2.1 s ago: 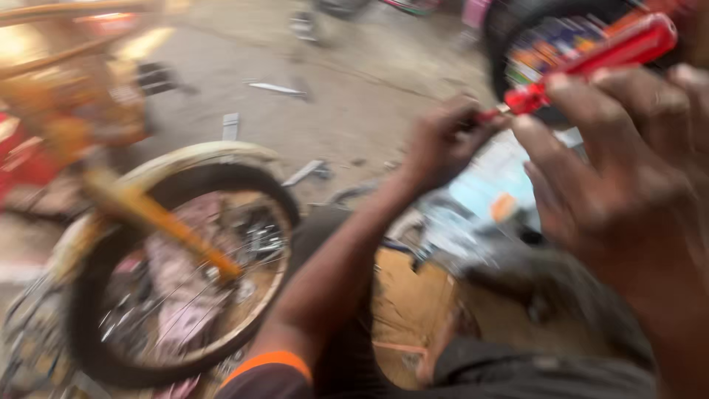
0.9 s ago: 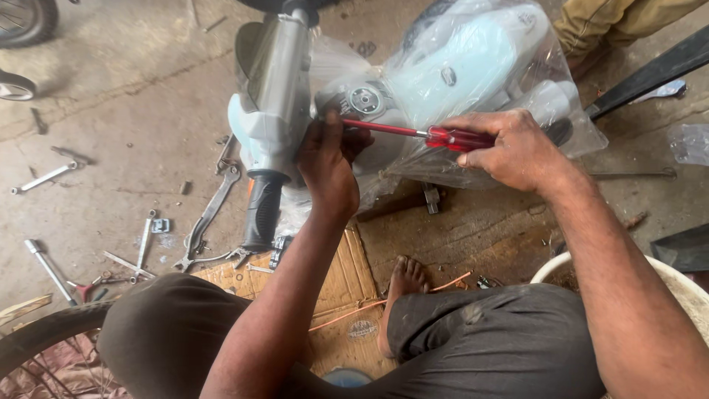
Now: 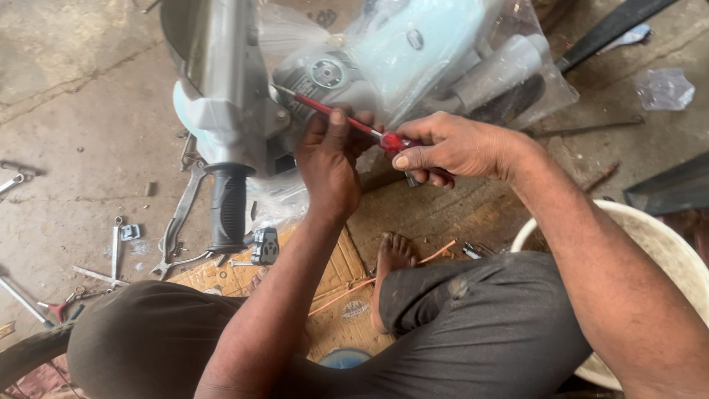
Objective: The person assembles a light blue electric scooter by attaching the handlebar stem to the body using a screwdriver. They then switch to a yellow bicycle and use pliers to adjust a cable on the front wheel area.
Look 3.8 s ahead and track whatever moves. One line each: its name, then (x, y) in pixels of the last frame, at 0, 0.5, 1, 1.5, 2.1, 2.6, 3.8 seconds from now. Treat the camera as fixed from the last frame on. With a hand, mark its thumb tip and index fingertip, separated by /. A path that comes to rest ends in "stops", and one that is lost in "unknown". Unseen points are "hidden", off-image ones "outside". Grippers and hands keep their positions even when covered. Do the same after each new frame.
red-handled screwdriver: (382, 137) (370, 192) (177, 314) (312, 188) (265, 194) (341, 194) (238, 282)
red-sleeved screwdriver shaft: (323, 109) (314, 92) outside (25, 194) (145, 195) (204, 172) (143, 124)
left hand: (338, 110)/(352, 107) (297, 129)/(339, 129) outside unknown
right hand: (402, 163)/(393, 153) (383, 246)/(369, 221) (243, 352)/(232, 327) (290, 241)/(278, 191) (312, 189)/(277, 168) (348, 224)/(331, 184) (255, 293)/(232, 271)

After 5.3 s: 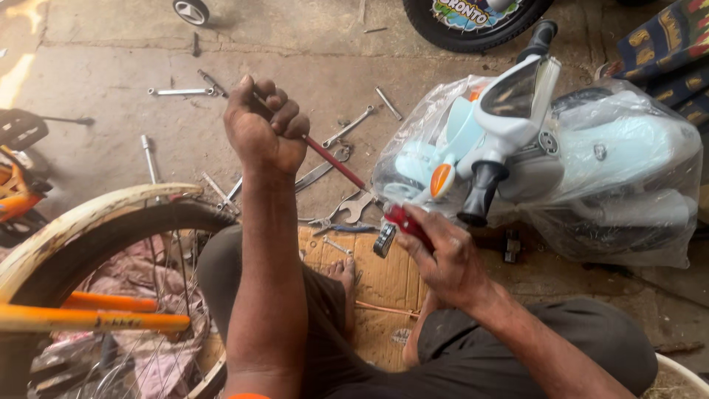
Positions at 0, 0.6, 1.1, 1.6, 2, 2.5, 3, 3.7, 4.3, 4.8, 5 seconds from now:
red-handled screwdriver: (393, 213) (397, 227) (583, 258) (536, 287) (568, 258) (580, 169) (554, 184) (538, 198) (537, 195) (537, 195) (533, 208)
light blue toy scooter in plastic wrap: (543, 161) (543, 161) (543, 161) (543, 161) (530, 158) (524, 168) (538, 183) (526, 183) stops
red-sleeved screwdriver shaft: (323, 153) (355, 197) (522, 216) hidden hidden hidden hidden hidden hidden hidden hidden
left hand: (242, 79)/(263, 92) (262, 124)/(283, 144) (390, 140)/(424, 149) (491, 216)/(494, 177) (444, 172)/(452, 137) (421, 154)/(430, 127) (423, 191)/(429, 177) (474, 156)/(479, 162) (474, 152)/(478, 156) stops
right hand: (399, 240)/(404, 206) (411, 248)/(406, 219) (590, 292)/(599, 257) (546, 294)/(549, 284) (589, 271)/(580, 250) (592, 190)/(594, 168) (562, 207)/(564, 185) (558, 215)/(552, 202) (557, 212)/(551, 197) (546, 214)/(551, 195) (545, 220)/(537, 205)

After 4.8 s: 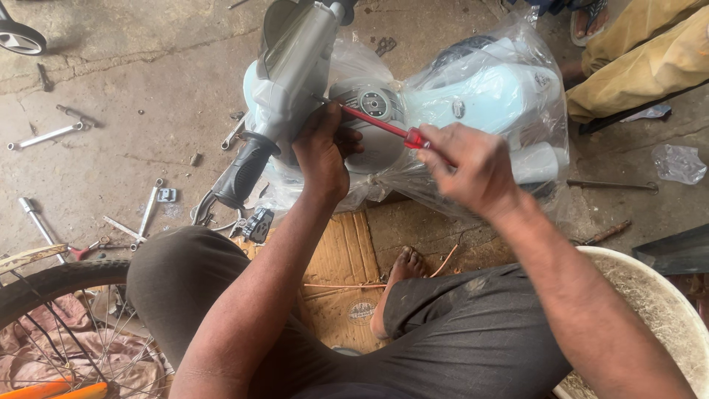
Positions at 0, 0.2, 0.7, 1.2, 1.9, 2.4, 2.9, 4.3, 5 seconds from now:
red-handled screwdriver: (405, 135) (405, 150) (402, 130) (400, 140) (399, 144) (380, 123) (407, 130) (414, 128) (416, 137)
left hand: (332, 107)/(342, 106) (334, 106)/(342, 107) (338, 107)/(344, 108) (344, 107)/(348, 108) (330, 97)/(325, 92) (327, 101)/(329, 88) (317, 94)/(323, 89) (309, 140)/(319, 139) (303, 122)/(308, 133)
right hand: (419, 152)/(420, 131) (418, 159)/(410, 145) (425, 146)/(424, 119) (429, 150)/(419, 139) (412, 158)/(409, 133) (386, 129)/(386, 122) (380, 116)/(382, 117) (367, 112)/(368, 111) (375, 110)/(369, 106)

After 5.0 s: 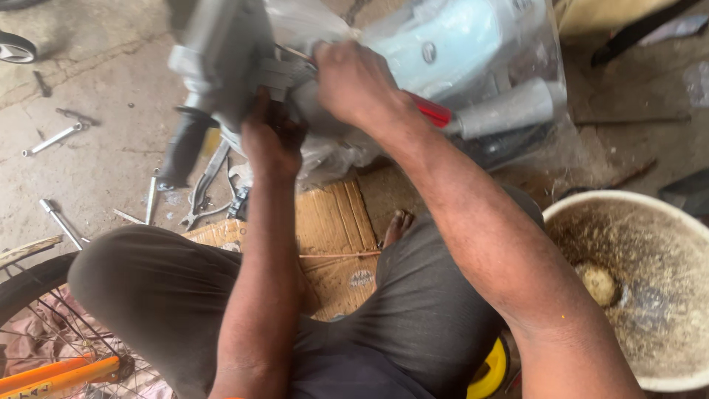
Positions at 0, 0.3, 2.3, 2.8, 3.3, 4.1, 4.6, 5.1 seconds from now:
red-handled screwdriver: (382, 92) (378, 83) outside (380, 26) (408, 42) (307, 102) (337, 95) (343, 89)
light blue toy scooter in plastic wrap: (371, 78) (371, 78) (337, 30) (340, 28) (358, 39) (321, 59) (323, 55) (330, 61)
small gray plastic cover plate: (277, 78) (284, 121) hidden outside (115, 24) (143, 68) (164, 80) (183, 91)
left hand: (263, 92)/(269, 103) (268, 138)/(268, 145) unknown
right hand: (332, 67)/(327, 64) (331, 57)/(322, 50) (284, 14)/outside (311, 60)/(333, 12) (352, 61)/(357, 47) (257, 66)/(257, 77) (289, 64)/(292, 64) (305, 42)/(299, 45)

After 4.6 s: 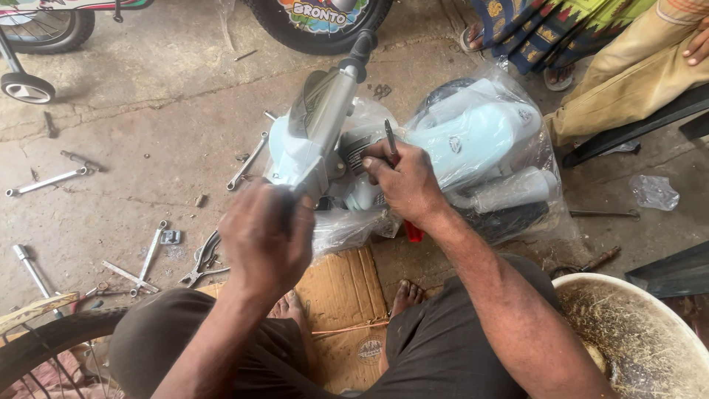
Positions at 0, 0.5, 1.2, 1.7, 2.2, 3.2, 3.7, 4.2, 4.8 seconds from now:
red-handled screwdriver: (403, 188) (408, 184) (420, 176) (421, 172) (433, 178) (436, 190) (435, 188) (435, 200) (426, 185)
light blue toy scooter in plastic wrap: (410, 161) (412, 166) (404, 174) (419, 177) (444, 215) (443, 224) (442, 225) (428, 217) (441, 227)
small gray plastic cover plate: (280, 169) (290, 178) (222, 160) (202, 147) (350, 276) (368, 269) (367, 273) (307, 234) (321, 254)
left hand: (295, 195)/(282, 214) (273, 185)/(273, 200) (192, 174)/(188, 180) (156, 169)/(166, 184) (319, 272)/(325, 283) (348, 262)/(352, 273) (342, 267)/(348, 275) (283, 245)/(288, 247) (303, 261)/(301, 272)
right hand: (367, 160)/(365, 158) (384, 145)/(373, 144) (394, 143)/(384, 143) (391, 142)/(383, 144) (405, 143)/(397, 145) (395, 162)/(395, 169) (395, 161)/(393, 164) (388, 169)/(391, 170) (387, 169)/(391, 167)

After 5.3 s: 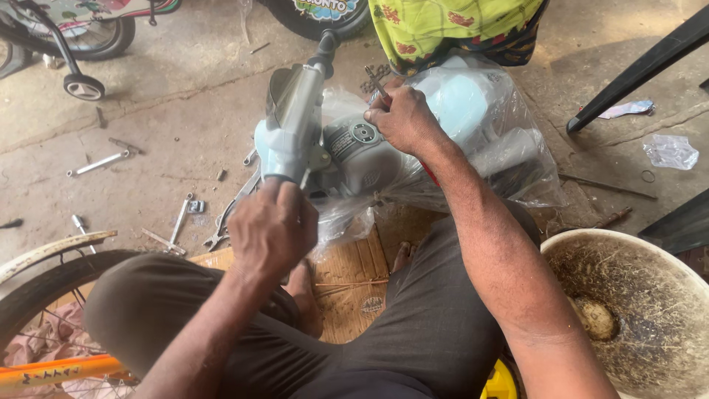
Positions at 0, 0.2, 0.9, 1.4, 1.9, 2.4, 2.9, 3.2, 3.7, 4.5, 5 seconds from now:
red-handled screwdriver: (405, 131) (389, 123) (388, 125) (393, 89) (327, 54) (335, 79) (300, 81) (295, 80) (249, 46) (132, 61) (145, 86)
light blue toy scooter in plastic wrap: (397, 144) (388, 147) (390, 150) (388, 146) (370, 113) (366, 113) (370, 107) (367, 102) (349, 104) (358, 106) (364, 104)
small gray plastic cover plate: (304, 181) (268, 171) (272, 175) (270, 171) (191, 102) (165, 89) (166, 88) (170, 86) (180, 79) hidden hidden
left hand: (296, 195)/(289, 208) (265, 186)/(257, 199) (268, 191)/(260, 202) (264, 186)/(257, 192) (181, 114)/(174, 133) (152, 108)/(151, 118) (155, 103)/(152, 115) (165, 96)/(155, 113) (182, 86)/(172, 100) (200, 97)/(186, 91) (201, 107)/(193, 103)
right hand: (369, 116)/(376, 117) (361, 122)/(374, 128) (357, 128)/(368, 128) (356, 61)/(363, 58) (299, 54)/(295, 42) (300, 71)/(297, 74) (271, 100)/(273, 98) (272, 104)/(271, 100) (182, 5)/(185, 16) (3, 1)/(56, 35) outside/(40, 54)

